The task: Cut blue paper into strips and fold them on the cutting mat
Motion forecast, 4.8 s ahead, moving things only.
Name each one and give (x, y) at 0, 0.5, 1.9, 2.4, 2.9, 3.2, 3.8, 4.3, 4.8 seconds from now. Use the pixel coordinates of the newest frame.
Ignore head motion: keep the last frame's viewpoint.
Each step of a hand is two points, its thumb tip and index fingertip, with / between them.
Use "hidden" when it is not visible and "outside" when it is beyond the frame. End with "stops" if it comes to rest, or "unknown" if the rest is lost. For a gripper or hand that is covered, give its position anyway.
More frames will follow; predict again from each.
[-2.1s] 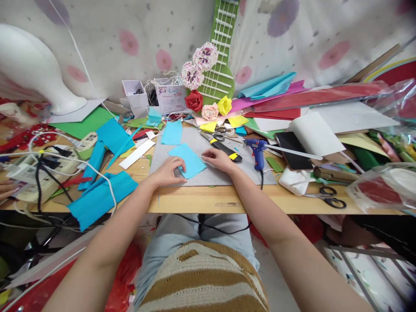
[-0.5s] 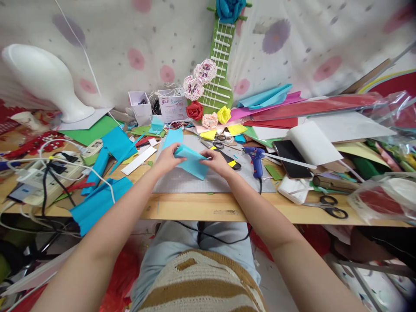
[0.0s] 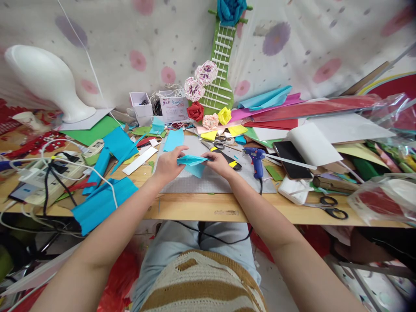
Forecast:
folded light blue paper: (192, 163) (193, 158) (200, 159) (197, 158) (197, 156) (198, 157) (195, 154) (198, 158) (199, 160)
black and yellow utility knife: (220, 154) (220, 154) (220, 154) (221, 152) (225, 153) (230, 156) (231, 155) (234, 162) (233, 162)
left hand: (182, 162)/(187, 149) (184, 158)/(185, 145) (199, 163)/(202, 155) (192, 176)/(194, 173) (200, 171)/(198, 167) (196, 163)/(202, 158) (203, 166)/(202, 162) (196, 160)/(196, 160) (194, 160)/(196, 156)
right hand: (203, 163)/(200, 161) (206, 156)/(200, 155) (211, 157)/(213, 155) (221, 161)/(221, 153) (225, 162)/(224, 153) (229, 166)/(229, 155) (227, 165)/(228, 156) (233, 171)/(231, 161) (233, 172)/(230, 163)

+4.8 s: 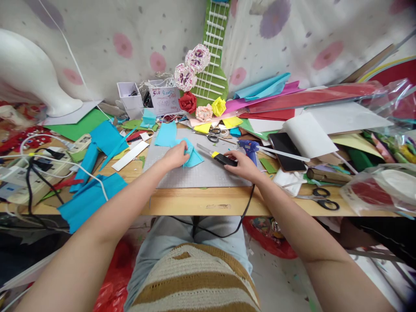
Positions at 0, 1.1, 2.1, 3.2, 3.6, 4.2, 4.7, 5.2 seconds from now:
black and yellow utility knife: (218, 156) (218, 156) (217, 166) (216, 163) (218, 163) (215, 165) (216, 164) (222, 164)
left hand: (185, 155)/(188, 150) (192, 162)/(192, 162) (191, 160)/(192, 160) (191, 160)/(194, 161) (194, 159)/(195, 160) (198, 150)/(197, 140) (199, 153)/(193, 144) (199, 153)/(193, 144)
right hand: (225, 166)/(223, 156) (225, 166)/(223, 156) (229, 174)/(222, 164) (227, 172)/(221, 163) (229, 171)/(223, 162) (225, 174)/(219, 164) (225, 173)/(220, 163) (233, 172)/(226, 163)

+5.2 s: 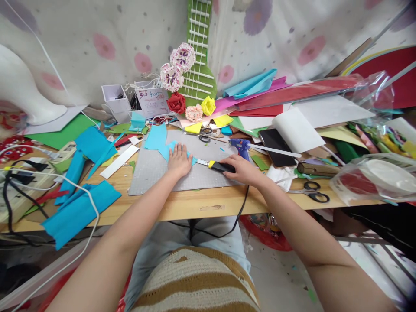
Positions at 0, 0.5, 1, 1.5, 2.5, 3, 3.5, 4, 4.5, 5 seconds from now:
black and yellow utility knife: (214, 165) (207, 163) (210, 160) (204, 160) (200, 157) (198, 153) (198, 154) (194, 153) (195, 150) (191, 150)
left hand: (191, 154)/(184, 146) (190, 153)/(182, 144) (190, 153)/(182, 144) (189, 153)/(182, 144) (190, 153)/(182, 144) (190, 153)/(181, 144) (182, 148)/(176, 139) (181, 151)/(172, 143) stops
right hand: (225, 172)/(218, 163) (217, 171)/(212, 162) (219, 168)/(214, 159) (215, 168)/(209, 159) (210, 164)/(205, 155) (207, 160)/(201, 153) (208, 161)/(203, 153) (202, 160)/(197, 153) (203, 157)/(199, 149) (200, 157)/(196, 149)

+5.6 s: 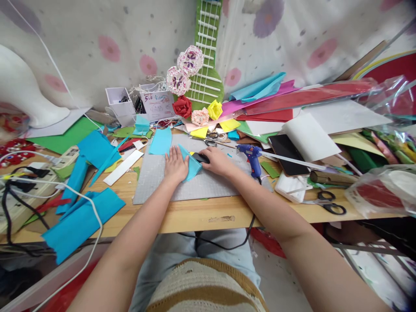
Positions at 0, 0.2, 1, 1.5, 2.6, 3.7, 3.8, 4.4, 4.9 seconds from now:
folded light blue paper: (189, 164) (189, 164) (188, 165) (187, 165) (187, 149) (180, 162) stops
black and yellow utility knife: (195, 155) (193, 153) (195, 151) (206, 151) (208, 150) (207, 150) (207, 150) (208, 149) (207, 153)
right hand: (203, 163)/(199, 155) (201, 161)/(198, 153) (203, 160)/(200, 152) (212, 160)/(210, 152) (214, 158)/(212, 149) (213, 159)/(212, 150) (213, 159)/(212, 150) (215, 158)/(213, 148) (214, 162)/(212, 153)

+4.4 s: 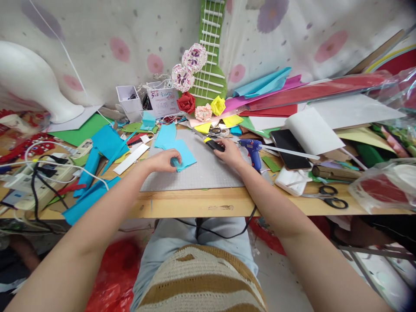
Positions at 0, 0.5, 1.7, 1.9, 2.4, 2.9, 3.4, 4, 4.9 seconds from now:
black and yellow utility knife: (210, 142) (209, 146) (216, 148) (208, 144) (216, 139) (217, 153) (216, 148) (208, 166) (206, 162)
left hand: (174, 169)/(179, 165) (174, 165)/(176, 166) (173, 162)/(176, 162) (170, 162)/(175, 162) (178, 166)/(178, 163) (176, 167)/(178, 164) (184, 164)/(180, 163) (174, 167)/(177, 165) (177, 163)/(179, 161)
right hand: (216, 151)/(215, 142) (215, 156)/(214, 147) (194, 159)/(194, 154) (203, 155)/(204, 149) (221, 147)/(220, 147) (221, 152)/(218, 157) (218, 158)/(217, 153) (216, 172)/(213, 162) (215, 167)/(211, 157)

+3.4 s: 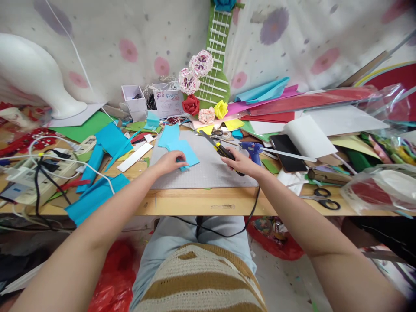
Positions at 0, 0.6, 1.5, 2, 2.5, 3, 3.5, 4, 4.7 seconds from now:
black and yellow utility knife: (220, 149) (211, 166) (210, 162) (208, 162) (209, 160) (208, 160) (209, 161) (210, 161) (214, 157)
left hand: (187, 163)/(184, 162) (178, 165)/(180, 165) (181, 162)/(182, 160) (183, 162)/(184, 148) stops
right hand: (221, 159)/(220, 154) (219, 172)/(216, 162) (218, 167)/(214, 158) (214, 168)/(213, 159) (217, 167)/(213, 157) (218, 164)/(212, 156) (217, 165)/(213, 157) (219, 165)/(214, 157) (219, 163)/(217, 154)

